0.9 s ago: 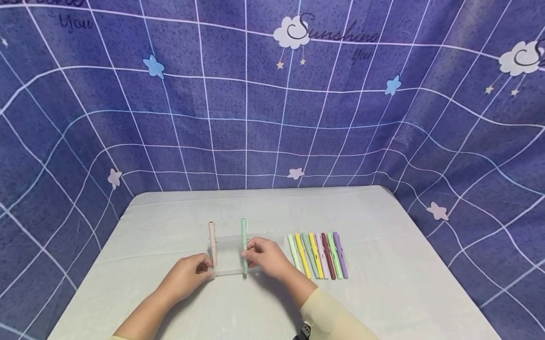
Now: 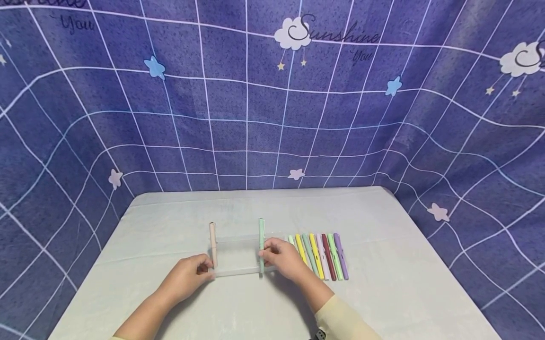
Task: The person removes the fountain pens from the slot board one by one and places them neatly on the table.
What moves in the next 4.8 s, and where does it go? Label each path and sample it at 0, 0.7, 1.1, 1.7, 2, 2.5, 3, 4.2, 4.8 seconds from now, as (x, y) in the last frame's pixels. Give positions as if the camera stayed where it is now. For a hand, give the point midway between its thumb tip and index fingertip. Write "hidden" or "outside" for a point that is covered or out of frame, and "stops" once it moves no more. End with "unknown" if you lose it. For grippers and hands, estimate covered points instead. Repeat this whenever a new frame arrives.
mint green fountain pen: (261, 247) (276, 245) (283, 243) (294, 243) (302, 243) (314, 244) (326, 245) (349, 255) (348, 256)
right hand: (255, 253) (269, 250) (275, 248) (287, 246) (294, 245) (307, 247) (318, 247) (343, 259) (343, 259)

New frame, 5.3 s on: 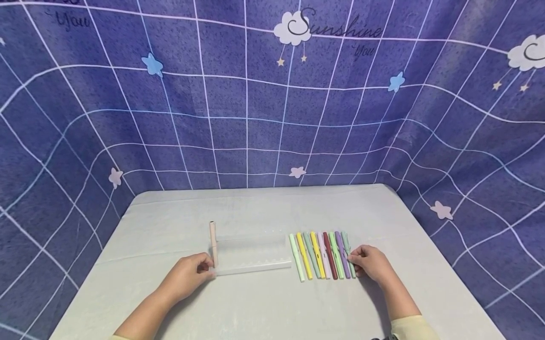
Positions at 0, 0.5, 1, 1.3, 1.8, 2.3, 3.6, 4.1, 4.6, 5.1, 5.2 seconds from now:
pale pink fountain pen: (214, 244) (214, 244) (214, 244) (214, 244) (214, 244) (214, 244) (214, 245) (219, 245) (232, 247) (240, 246) (242, 246)
right hand: (345, 258) (335, 241) (299, 239) (280, 242) (252, 249) (229, 253) (208, 253) (213, 250) (225, 251) (233, 250) (235, 249)

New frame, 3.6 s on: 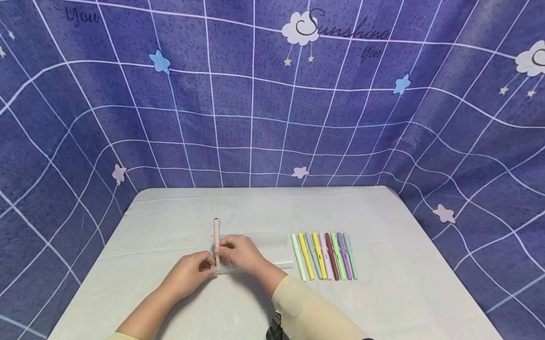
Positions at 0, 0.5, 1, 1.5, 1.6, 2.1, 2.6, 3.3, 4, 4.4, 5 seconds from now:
pale pink fountain pen: (217, 243) (222, 243) (235, 245) (243, 244) (245, 244) (256, 243) (268, 243) (282, 242) (293, 242) (307, 243) (324, 247)
right hand: (211, 251) (216, 248) (228, 249) (236, 248) (238, 248) (248, 247) (260, 246) (274, 245) (286, 243) (300, 245) (316, 248)

